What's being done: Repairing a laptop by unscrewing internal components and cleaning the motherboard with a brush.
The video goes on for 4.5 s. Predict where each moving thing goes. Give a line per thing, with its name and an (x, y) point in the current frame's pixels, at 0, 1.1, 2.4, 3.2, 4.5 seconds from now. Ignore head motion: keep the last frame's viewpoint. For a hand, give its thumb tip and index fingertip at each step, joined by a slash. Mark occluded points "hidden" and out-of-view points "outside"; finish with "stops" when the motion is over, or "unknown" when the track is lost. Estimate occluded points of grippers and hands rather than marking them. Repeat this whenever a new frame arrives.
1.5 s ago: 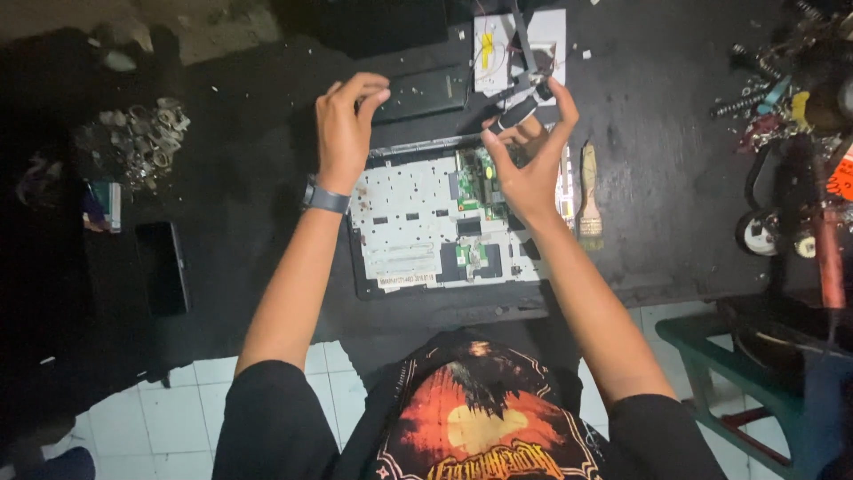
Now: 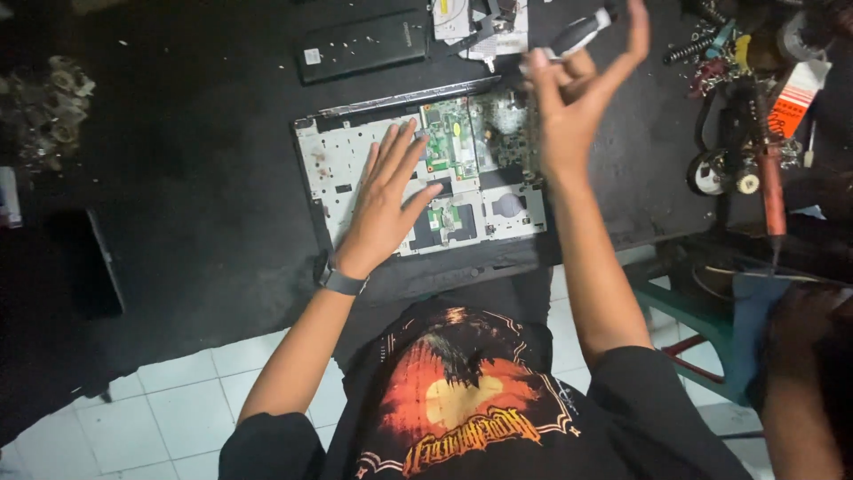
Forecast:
black and silver screwdriver: (570, 37) (516, 166) (502, 167) (474, 172) (476, 164)
left hand: (437, 183)/(428, 136) (445, 184)/(449, 149) stops
right hand: (534, 49)/(633, 11) (494, 175)/(557, 147) (490, 182)/(533, 158) (466, 178)/(478, 164) (461, 179)/(476, 149)

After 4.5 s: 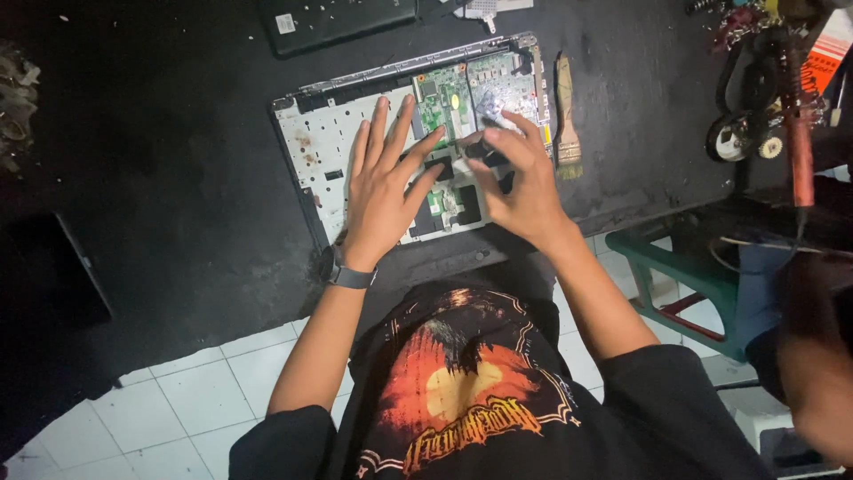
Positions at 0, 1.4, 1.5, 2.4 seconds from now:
black and silver screwdriver: (480, 145) (479, 145) (474, 150) (562, 148)
left hand: (442, 167)/(447, 131) (441, 167)/(445, 129) (442, 167)/(445, 129) (444, 178)/(443, 164)
right hand: (463, 161)/(480, 130) (466, 159)/(488, 125) (462, 161)/(485, 129) (534, 157)/(635, 118)

